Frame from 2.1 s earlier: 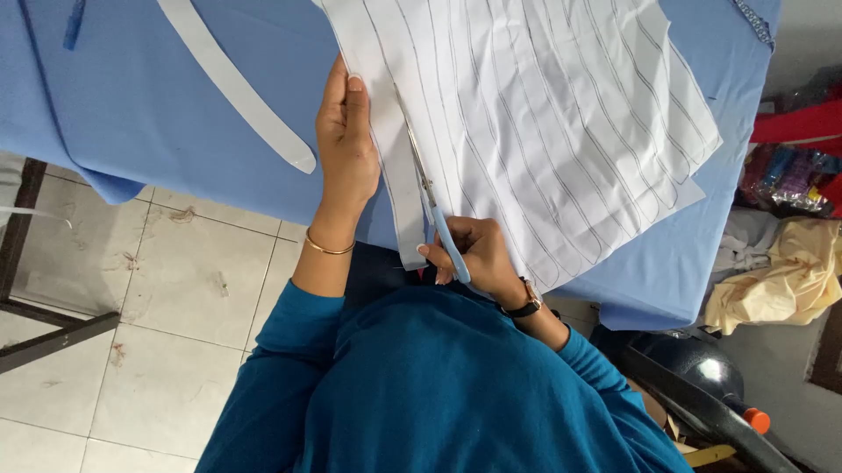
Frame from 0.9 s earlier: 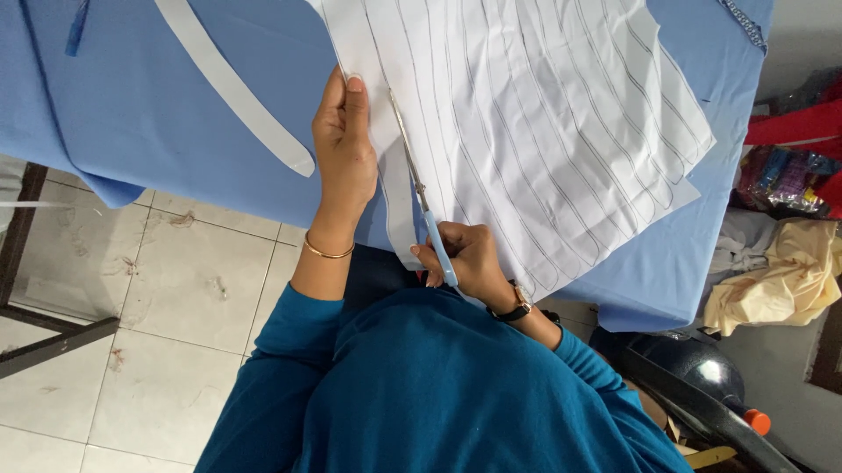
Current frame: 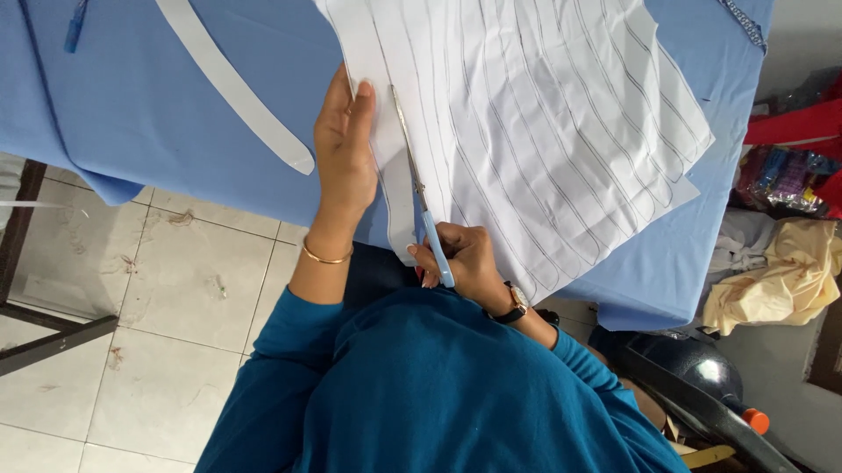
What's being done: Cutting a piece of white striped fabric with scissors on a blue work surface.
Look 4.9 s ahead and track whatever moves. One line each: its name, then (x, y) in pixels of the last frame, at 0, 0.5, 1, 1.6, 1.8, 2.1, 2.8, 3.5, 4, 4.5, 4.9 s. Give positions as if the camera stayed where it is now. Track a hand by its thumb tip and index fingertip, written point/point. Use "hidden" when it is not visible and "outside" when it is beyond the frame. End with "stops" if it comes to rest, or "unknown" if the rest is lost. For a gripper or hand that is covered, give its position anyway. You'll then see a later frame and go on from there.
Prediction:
white striped fabric sheet: (537, 114) (541, 117) (541, 119) (543, 120) (543, 121) (543, 122) (544, 124) stops
left hand: (365, 86)/(371, 47) (350, 68)/(375, 68) (352, 72)/(360, 104) (358, 83)/(357, 119) (355, 66)/(367, 52) (353, 65)/(350, 111) (356, 73)/(352, 119) (344, 37)/(362, 72) (346, 46)/(383, 21) (353, 54)/(386, 27) (353, 56)/(380, 18)
right hand: (409, 250)/(419, 258) (409, 251)/(426, 262) (412, 251)/(425, 260) (417, 246)/(433, 258) (417, 248)/(435, 257) (416, 251)/(436, 257) stops

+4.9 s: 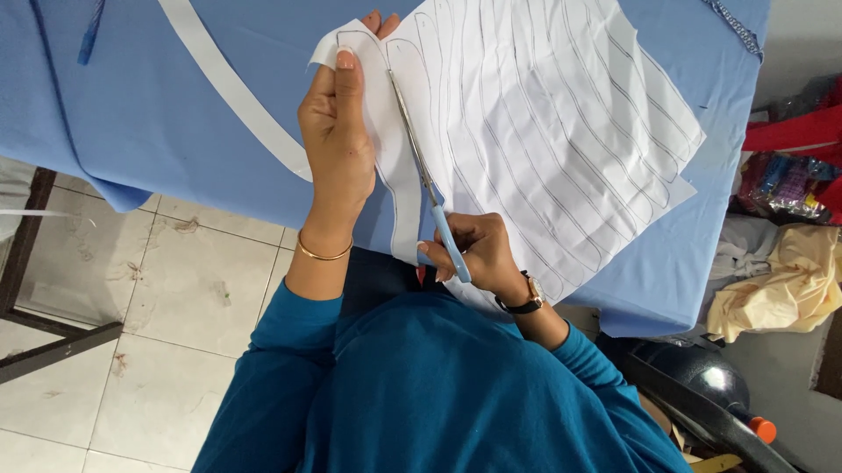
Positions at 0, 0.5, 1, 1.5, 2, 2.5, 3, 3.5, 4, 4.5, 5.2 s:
blue-handled scissors: (428, 181) (434, 181) (432, 182) (431, 182) (435, 190) (442, 190) (439, 190) (444, 189) (443, 187) (447, 187) (453, 192)
white striped fabric sheet: (537, 127) (540, 129) (539, 130) (539, 131) (540, 133) (545, 135) (548, 136) (547, 136) (545, 137) (547, 139) (552, 141)
left hand: (348, 59)/(375, 24) (356, 68)/(388, 35) (356, 71)/(387, 37) (353, 71)/(383, 35) (354, 73)/(388, 45) (366, 79)/(401, 55) (371, 79)/(409, 63) (372, 80)/(408, 85) (371, 83)/(408, 93) (374, 83)/(412, 85) (378, 89)/(410, 103)
right hand: (421, 249)/(439, 254) (423, 254)/(444, 254) (421, 251)/(443, 253) (422, 248)/(443, 255) (426, 269)/(446, 270) (435, 270)/(455, 271) (431, 260)/(448, 269) (436, 266)/(456, 267) (435, 260)/(454, 263) (443, 263)/(467, 263) (453, 264)/(474, 268)

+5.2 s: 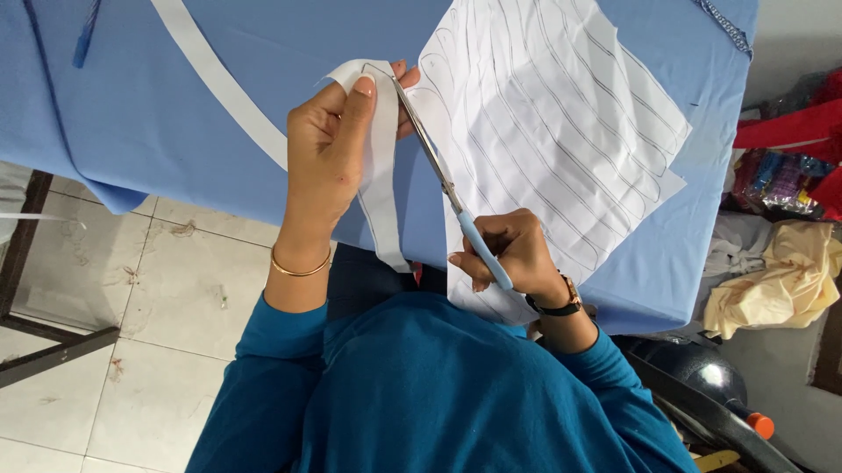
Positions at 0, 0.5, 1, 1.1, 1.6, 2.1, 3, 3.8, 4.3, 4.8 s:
blue-handled scissors: (449, 188) (454, 187) (459, 189) (460, 190) (464, 192) (467, 192) (465, 194) (464, 198) (526, 164) (508, 175)
white fabric strip with pointed end: (380, 158) (374, 162) (375, 163) (375, 164) (378, 167) (384, 170) (383, 174) (385, 176) (193, 199) (453, 282)
left hand: (372, 83)/(404, 98) (375, 94)/(407, 103) (384, 105)/(414, 110) (384, 107)/(398, 136) (390, 114)/(424, 108) (402, 117)/(410, 154) (405, 125)/(402, 170) (405, 132)/(407, 171) (103, 124)/(125, 95) (455, 264)/(467, 194)
right hand: (449, 260)/(470, 264) (457, 257)/(475, 262) (465, 261)/(490, 264) (464, 261)/(491, 265) (469, 261)/(498, 262) (473, 265)/(498, 263) (475, 260)/(503, 265) (473, 269)/(499, 267) (504, 265)/(502, 244) (471, 269)/(489, 253)

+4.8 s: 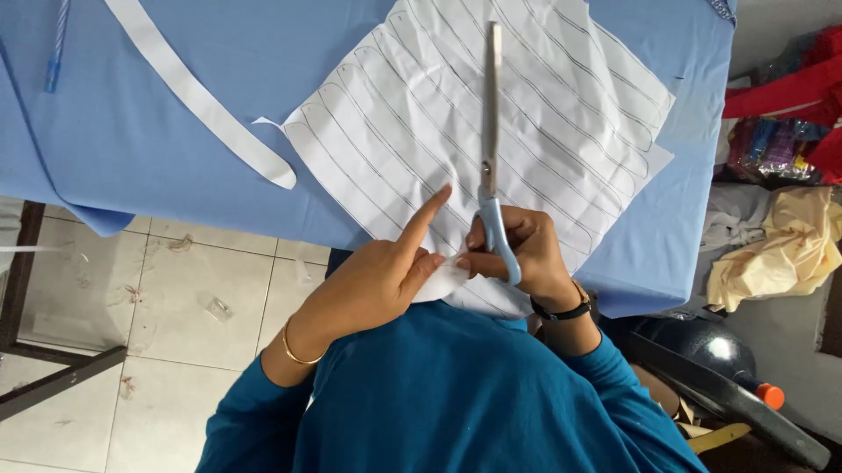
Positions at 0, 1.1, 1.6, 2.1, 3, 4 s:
blue-handled scissors: (488, 168) (552, 154) (546, 132) (468, 195) (478, 202) (474, 205)
white fabric strip with pointed end: (441, 280) (361, 136) (398, 134) (365, 90) (367, 98) (365, 91)
left hand: (440, 262)/(447, 191) (479, 256)/(489, 225) (447, 179)/(431, 130) (441, 133)/(397, 76) (448, 150)/(402, 82) (450, 153)/(404, 77)
right hand: (458, 266)/(475, 248) (492, 215)/(507, 213) (472, 205)/(487, 202) (461, 290)/(452, 266) (479, 303)/(467, 274) (469, 307)/(469, 275)

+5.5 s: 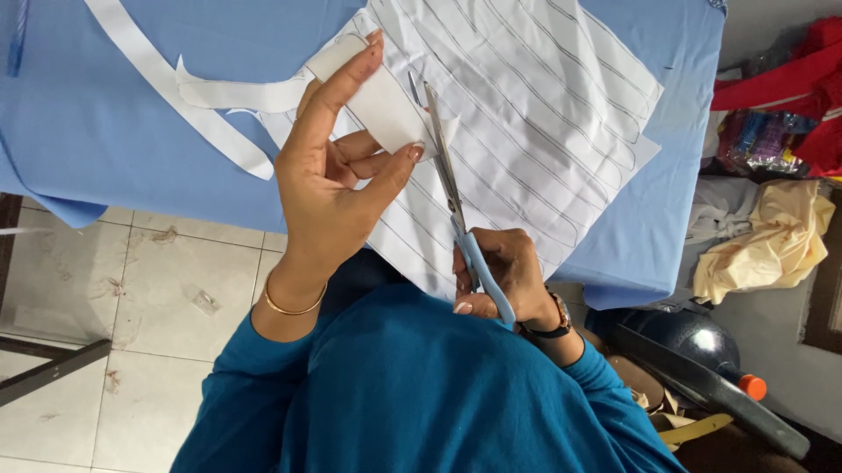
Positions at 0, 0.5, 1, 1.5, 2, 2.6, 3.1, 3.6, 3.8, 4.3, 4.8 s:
blue-handled scissors: (454, 205) (454, 204) (453, 203) (453, 208) (452, 213) (452, 219) (445, 224) (442, 224) stops
white fabric strip with pointed end: (325, 68) (328, 66) (326, 62) (326, 66) (327, 75) (331, 84) (332, 95) (336, 103) (335, 103) (331, 107) (339, 117)
left hand: (418, 147)/(372, 61) (419, 144)/(375, 53) (417, 144)/(372, 54) (410, 150)/(374, 62) (410, 160)/(374, 77) (402, 169)/(372, 87) (406, 171)/(385, 101) (410, 179)/(381, 103) (407, 178)/(375, 94) (405, 184)/(366, 91) (413, 196)/(380, 108)
right hand: (454, 310)/(462, 277) (456, 307)/(463, 275) (454, 301)/(464, 273) (451, 292)/(476, 281) (449, 289)/(474, 286) (451, 285)/(480, 288) (443, 298)/(468, 293) (437, 298)/(458, 289) stops

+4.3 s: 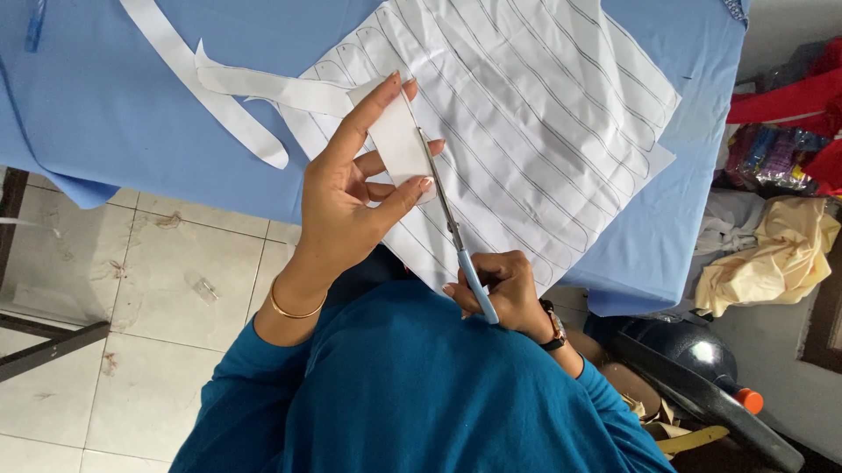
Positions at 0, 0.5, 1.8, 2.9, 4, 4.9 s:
white fabric strip with pointed end: (360, 97) (367, 108) (362, 90) (379, 115) (359, 117) (393, 148)
left hand: (428, 179)/(397, 83) (435, 192)/(409, 101) (416, 173)/(382, 94) (425, 196)/(401, 118) (398, 162)/(374, 95) (430, 201)/(394, 104)

